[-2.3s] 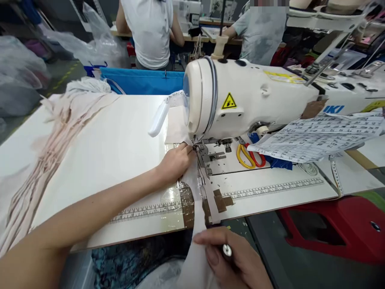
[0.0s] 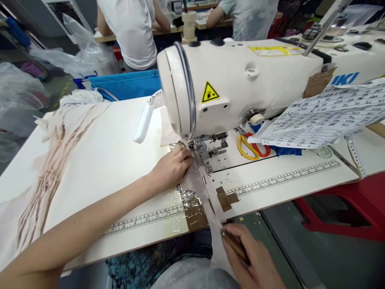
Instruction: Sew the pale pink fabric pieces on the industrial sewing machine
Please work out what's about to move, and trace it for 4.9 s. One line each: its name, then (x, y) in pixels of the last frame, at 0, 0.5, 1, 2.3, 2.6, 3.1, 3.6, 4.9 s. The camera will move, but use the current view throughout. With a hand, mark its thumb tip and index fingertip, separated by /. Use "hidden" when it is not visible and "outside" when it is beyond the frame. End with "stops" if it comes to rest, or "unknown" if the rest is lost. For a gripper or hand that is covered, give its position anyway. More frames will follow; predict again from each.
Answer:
wooden-handled awl: (230, 242) (237, 246) (243, 251) (228, 204) (224, 198) (216, 185) (212, 184) (205, 175)
pale pink fabric piece: (211, 213) (216, 223) (217, 221) (207, 206) (204, 206) (198, 201) (195, 198) (190, 181)
left hand: (187, 162)/(194, 163) (191, 171)/(196, 163) (190, 171)/(196, 161) (185, 161)/(194, 158) (185, 162)/(194, 161) (187, 167)/(194, 163) (186, 165)/(192, 157) (186, 153)/(189, 157)

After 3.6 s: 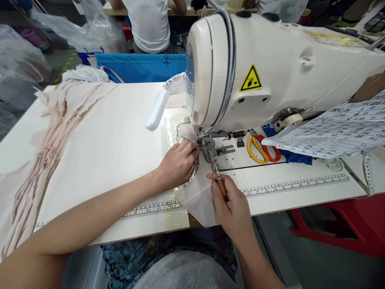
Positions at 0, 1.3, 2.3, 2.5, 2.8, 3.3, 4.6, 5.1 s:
wooden-handled awl: (220, 183) (212, 172) stops
pale pink fabric piece: (200, 194) (196, 177) (196, 177) stops
left hand: (193, 159)/(199, 152) (195, 147)/(197, 152) stops
right hand: (215, 184)/(207, 178) (213, 174)/(208, 166) stops

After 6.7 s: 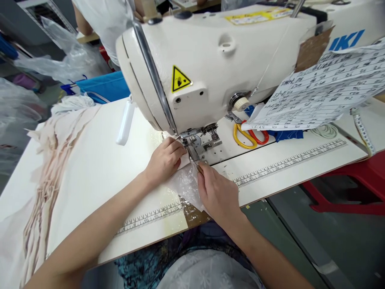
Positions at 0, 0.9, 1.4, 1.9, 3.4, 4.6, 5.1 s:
wooden-handled awl: (199, 169) (221, 219) (215, 212) (211, 208) (199, 190) (230, 193) (231, 191)
pale pink fabric piece: (187, 183) (196, 199) (196, 197) (197, 193) (185, 168) (171, 149) (169, 144)
left hand: (177, 152)/(187, 153) (187, 169)/(191, 156) (188, 171)/(192, 156) (191, 176)/(193, 160) (190, 172)/(191, 159) (192, 177)/(192, 161) (192, 174)/(191, 158)
right hand: (202, 173)/(199, 166) (223, 221)/(208, 211) (220, 213)/(207, 204) (219, 210)/(202, 201) (207, 195)/(192, 190) (227, 194)/(217, 190) (224, 193)/(221, 180)

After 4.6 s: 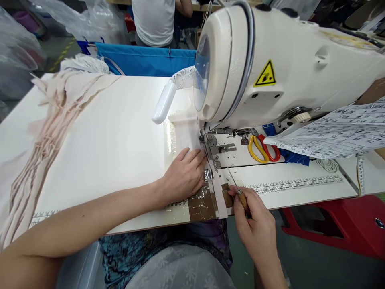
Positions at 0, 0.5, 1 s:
wooden-handled awl: (241, 197) (243, 196) (211, 186)
pale pink fabric piece: (189, 140) (188, 135) (188, 129)
left hand: (205, 174)/(206, 159) (205, 170)/(205, 155) (200, 162)/(202, 151)
right hand: (238, 198)/(228, 192) (235, 196)/(234, 183) (207, 181)/(200, 173)

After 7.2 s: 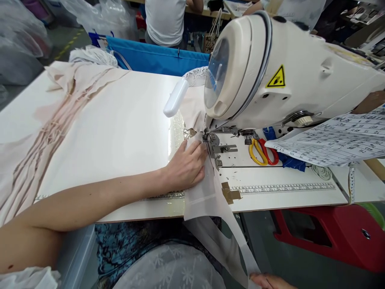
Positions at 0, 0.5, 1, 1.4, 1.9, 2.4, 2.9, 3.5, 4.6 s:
wooden-handled awl: hidden hidden (256, 254) (245, 234) (232, 218) (230, 229) (229, 234) (225, 227) hidden
pale pink fabric piece: (211, 197) (211, 187) (216, 186) (215, 184) (213, 182) (211, 181) (209, 183) (207, 185) (210, 174)
left hand: (205, 166)/(207, 152) (206, 167)/(207, 154) (210, 169)/(205, 155) (207, 164)/(205, 156) (200, 154)/(202, 153) (202, 157)/(203, 152) (202, 160)/(205, 149) (204, 166)/(205, 157) (202, 144)/(202, 147)

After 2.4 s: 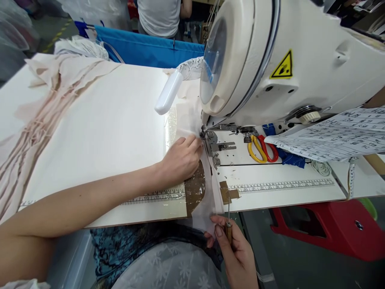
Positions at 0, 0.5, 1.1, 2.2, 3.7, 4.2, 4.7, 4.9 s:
wooden-handled awl: (229, 230) (228, 235) (224, 227) hidden (213, 160) (230, 213) (241, 247) (247, 247)
pale pink fabric piece: (209, 181) (207, 183) (204, 184) (208, 173) (204, 173) (216, 185) (219, 197) (218, 198)
left hand: (199, 156)/(200, 151) (200, 159)/(202, 147) (202, 165)/(203, 155) (199, 142)/(199, 145) (200, 139)/(198, 144) (202, 150)/(205, 152) (200, 159)/(207, 152) (196, 164)/(206, 152)
right hand: (219, 224)/(210, 219) (219, 229)/(210, 230) (214, 223)/(205, 223) unknown

